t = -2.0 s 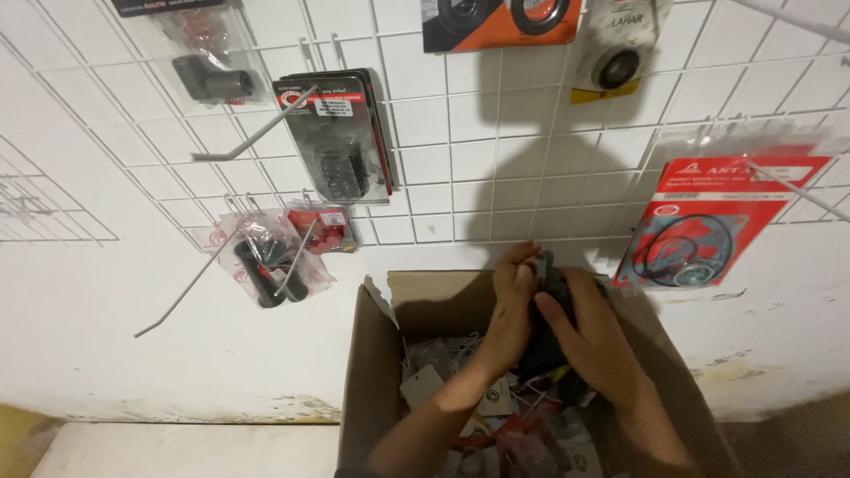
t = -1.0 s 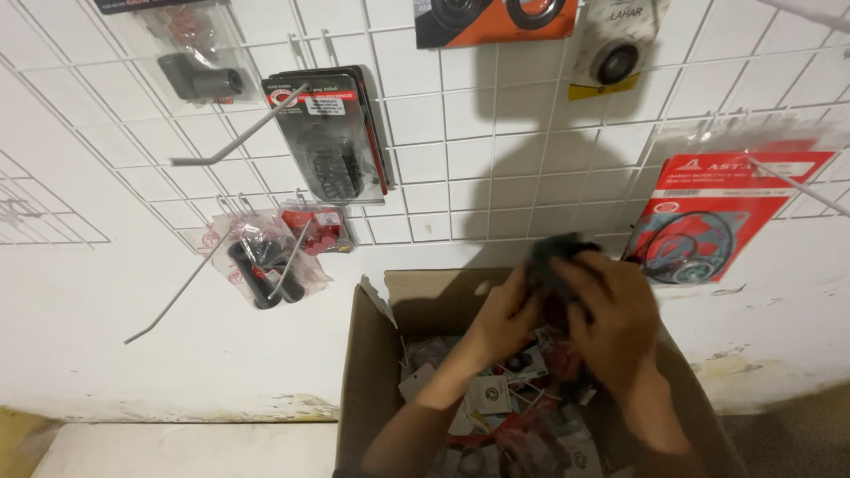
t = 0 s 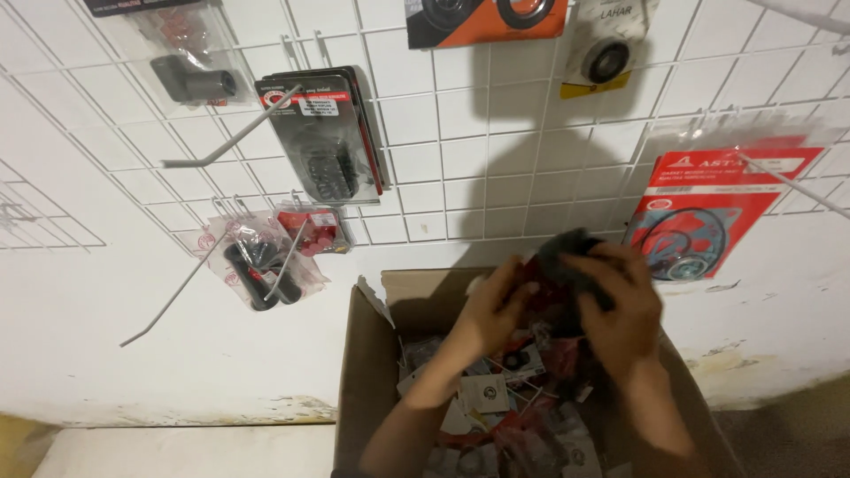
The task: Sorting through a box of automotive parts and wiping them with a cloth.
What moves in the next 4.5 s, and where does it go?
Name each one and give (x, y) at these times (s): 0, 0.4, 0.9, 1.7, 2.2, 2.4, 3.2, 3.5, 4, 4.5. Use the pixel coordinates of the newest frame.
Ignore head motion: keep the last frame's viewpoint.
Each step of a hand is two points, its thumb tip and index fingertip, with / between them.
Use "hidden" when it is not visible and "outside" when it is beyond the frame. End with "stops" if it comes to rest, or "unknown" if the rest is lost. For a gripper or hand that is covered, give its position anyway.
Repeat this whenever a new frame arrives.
dark grey cloth: (568, 272) (578, 278) (589, 277) (562, 281) (567, 286) (547, 290) (541, 295) (541, 295) (529, 312) (564, 299)
red packet of rollers: (534, 285) (540, 283) (544, 286) (530, 287) (534, 284) (541, 266) (501, 260) (504, 257) (506, 249) (520, 264)
left hand: (521, 297)/(528, 269) (537, 291)/(529, 259) (524, 295)/(532, 267) (520, 259)/(522, 248) (522, 274)/(527, 266) (522, 267)/(526, 263) (465, 252)/(490, 253) (469, 259)/(493, 247) (470, 257)/(491, 249) (495, 260)/(504, 254)
right hand: (585, 291)/(566, 260) (590, 290)/(574, 260) (600, 281)/(591, 252) (582, 297)/(557, 276) (591, 292)/(564, 285) (564, 300)/(540, 302) (546, 328)/(533, 287) (544, 335)/(536, 296) (539, 334)/(525, 300) (583, 300)/(575, 261)

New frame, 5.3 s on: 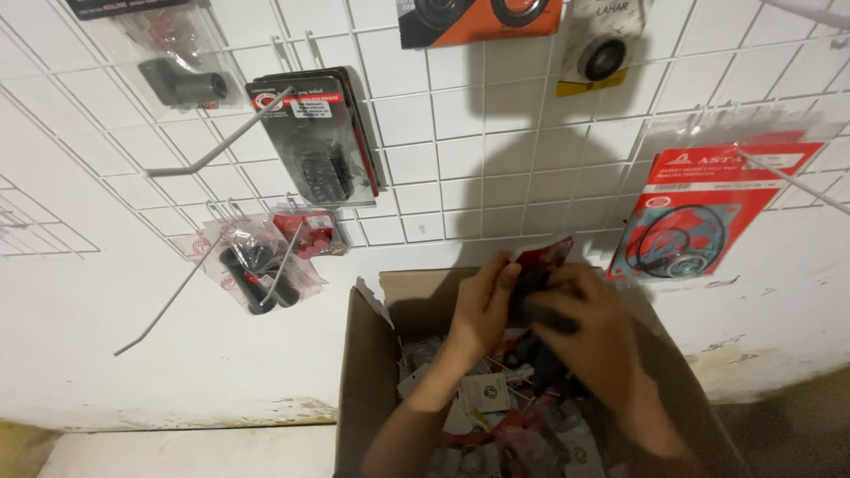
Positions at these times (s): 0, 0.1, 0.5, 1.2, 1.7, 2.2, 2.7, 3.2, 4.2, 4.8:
dark grey cloth: (542, 319) (554, 312) (551, 311) (545, 309) (569, 287) (586, 280) (560, 294) (564, 298) (569, 310) (560, 313)
red packet of rollers: (538, 262) (533, 263) (534, 265) (545, 265) (532, 284) (536, 283) (530, 294) (530, 292) (518, 270) (512, 262)
left hand: (515, 270)/(521, 263) (514, 265)/(519, 272) (514, 269)/(521, 268) (524, 276)/(529, 274) (514, 278)/(521, 267) (516, 277)/(530, 271) (516, 292)/(538, 269) (513, 288)/(536, 273) (481, 257)/(501, 264) (476, 247)/(500, 250)
right hand: (538, 329)/(531, 306) (554, 306)/(554, 283) (555, 307)/(552, 282) (544, 322)/(541, 287) (574, 294)/(567, 258) (586, 280)/(585, 249) (560, 298)/(553, 268) (573, 300)/(564, 266) (573, 301)/(570, 268) (562, 294)/(565, 270)

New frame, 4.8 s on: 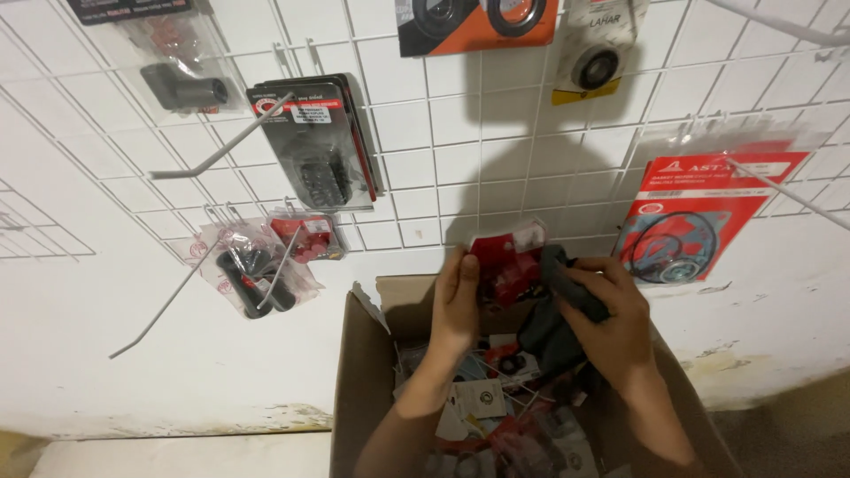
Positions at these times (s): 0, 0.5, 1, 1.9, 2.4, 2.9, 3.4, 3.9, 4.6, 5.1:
dark grey cloth: (555, 316) (556, 311) (551, 303) (552, 310) (533, 338) (533, 322) (541, 322) (557, 323) (553, 294) (559, 298)
red packet of rollers: (507, 266) (495, 259) (494, 257) (507, 260) (533, 264) (543, 262) (566, 267) (532, 288) (527, 309) (527, 306)
left hand: (472, 251)/(495, 254) (458, 243)/(483, 224) (452, 252)/(473, 235) (471, 260)/(485, 258) (505, 280)/(513, 273) (508, 271)/(530, 260) (519, 289)/(537, 269) (519, 279)/(533, 265) (514, 296)/(531, 273) (519, 294)/(535, 271)
right hand: (557, 298)/(560, 274) (553, 301)/(554, 274) (551, 314)/(548, 281) (553, 313)/(555, 285) (529, 331)/(530, 308) (536, 323)/(529, 293) (550, 314)/(543, 282) (579, 305)/(567, 273) (569, 314)/(544, 288) (579, 315)/(552, 279)

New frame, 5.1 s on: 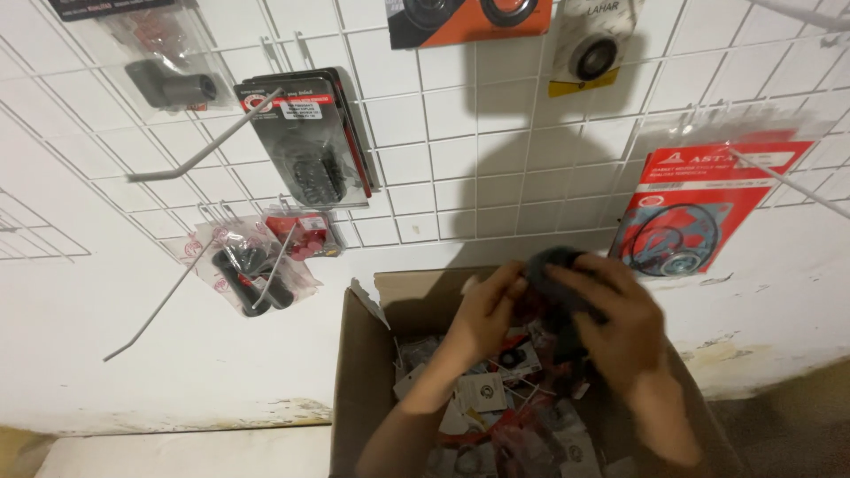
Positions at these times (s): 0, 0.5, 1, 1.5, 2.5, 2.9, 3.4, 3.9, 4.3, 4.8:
dark grey cloth: (558, 292) (575, 298) (569, 291) (549, 297) (578, 306) (592, 307) (578, 298) (567, 299) (564, 321) (574, 315)
red packet of rollers: (526, 300) (531, 292) (533, 288) (536, 275) (533, 288) (540, 290) (539, 293) (533, 300) (502, 284) (514, 295)
left hand: (518, 288)/(534, 265) (513, 280)/(528, 272) (517, 274)/(534, 271) (520, 281)/(529, 268) (512, 279)/(527, 263) (510, 291)/(531, 269) (512, 297)/(534, 265) (514, 299)/(535, 270) (468, 252)/(498, 263) (497, 258)/(513, 271)
right hand: (578, 309)/(551, 273) (591, 303)/(569, 275) (591, 298)/(563, 292) (579, 323)/(550, 300) (588, 297)/(580, 258) (603, 298)/(593, 258) (592, 314)/(576, 269) (579, 311)/(568, 270) (563, 308)/(565, 277) (574, 301)/(574, 275)

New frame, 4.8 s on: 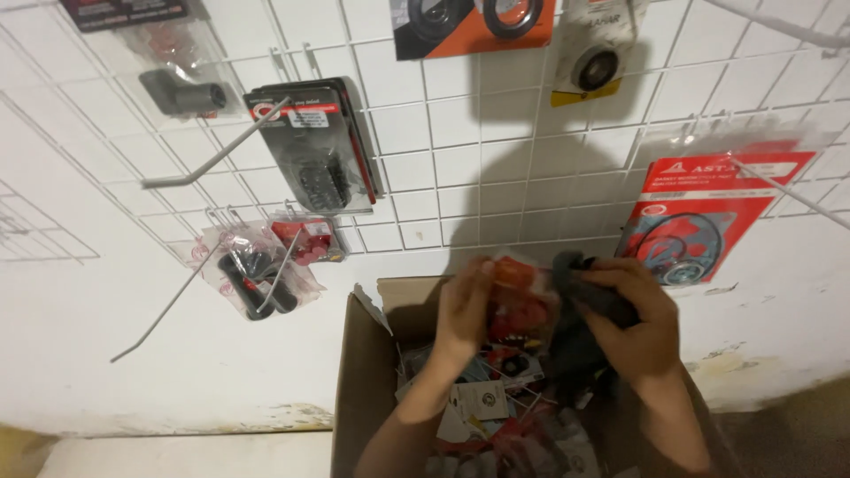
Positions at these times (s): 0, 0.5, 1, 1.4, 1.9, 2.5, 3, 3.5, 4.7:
dark grey cloth: (579, 321) (555, 330) (523, 345) (535, 341) (565, 313) (560, 320) (558, 360) (455, 404) (455, 404)
red packet of rollers: (519, 300) (519, 268) (520, 259) (554, 270) (537, 291) (532, 297) (516, 278) (502, 237) (288, 292)
left hand: (503, 262)/(519, 276) (484, 260)/(491, 252) (483, 265)/(496, 257) (517, 276)/(537, 271) (513, 278)/(527, 274) (527, 277)/(542, 278) (484, 261)/(494, 255) (457, 218)/(476, 208) (268, 284)/(253, 271)
right hand: (579, 308)/(579, 281) (550, 337)/(545, 311) (523, 346)/(515, 314) (542, 331)/(540, 294) (588, 298)/(586, 266) (559, 298)/(569, 282) (578, 340)/(568, 308) (540, 250)/(533, 221) (308, 290)/(311, 265)

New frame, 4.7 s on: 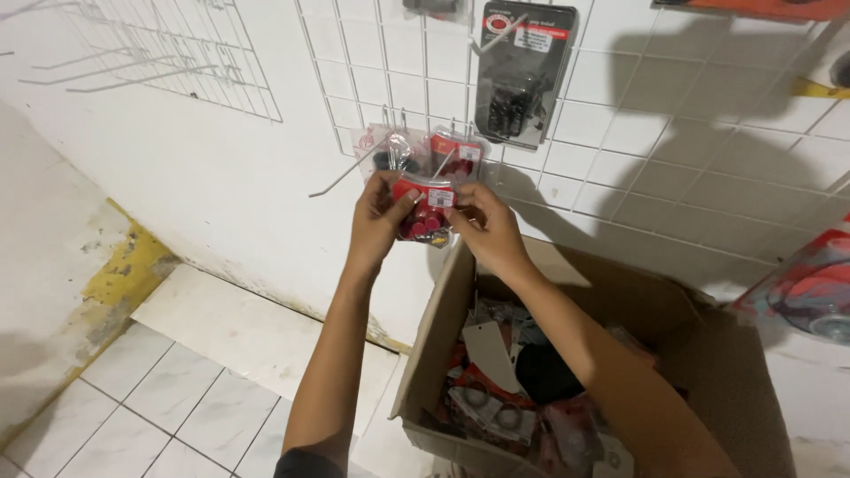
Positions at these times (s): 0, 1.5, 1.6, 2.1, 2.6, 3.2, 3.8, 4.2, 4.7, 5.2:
dark grey cloth: (547, 372) (550, 378) (554, 384) (569, 366) (581, 364) (681, 319) (747, 261) (727, 307) (730, 291) (722, 308)
red packet of rollers: (424, 211) (444, 180) stops
black and white carded part: (489, 353) (489, 353) (489, 353) (501, 395) (527, 393) (632, 301) (764, 223) (741, 248) (679, 282) (715, 280)
left hand: (421, 194)/(410, 179) (510, 279)/(531, 266) (551, 295)/(563, 289) (514, 414)/(510, 390) (511, 384)/(513, 374) (613, 355)/(633, 327) (716, 325)/(746, 296) (671, 260)/(731, 270) (631, 283)/(628, 256) (669, 262)/(693, 255)
right hand: (449, 214)/(458, 193) (563, 362)/(560, 347) (563, 374)/(566, 358) (579, 360)/(590, 330) (589, 359)/(597, 327) (675, 329)/(679, 296) (753, 307)/(727, 263) (664, 330)/(678, 305) (723, 300)/(744, 277) (720, 325)/(735, 291)

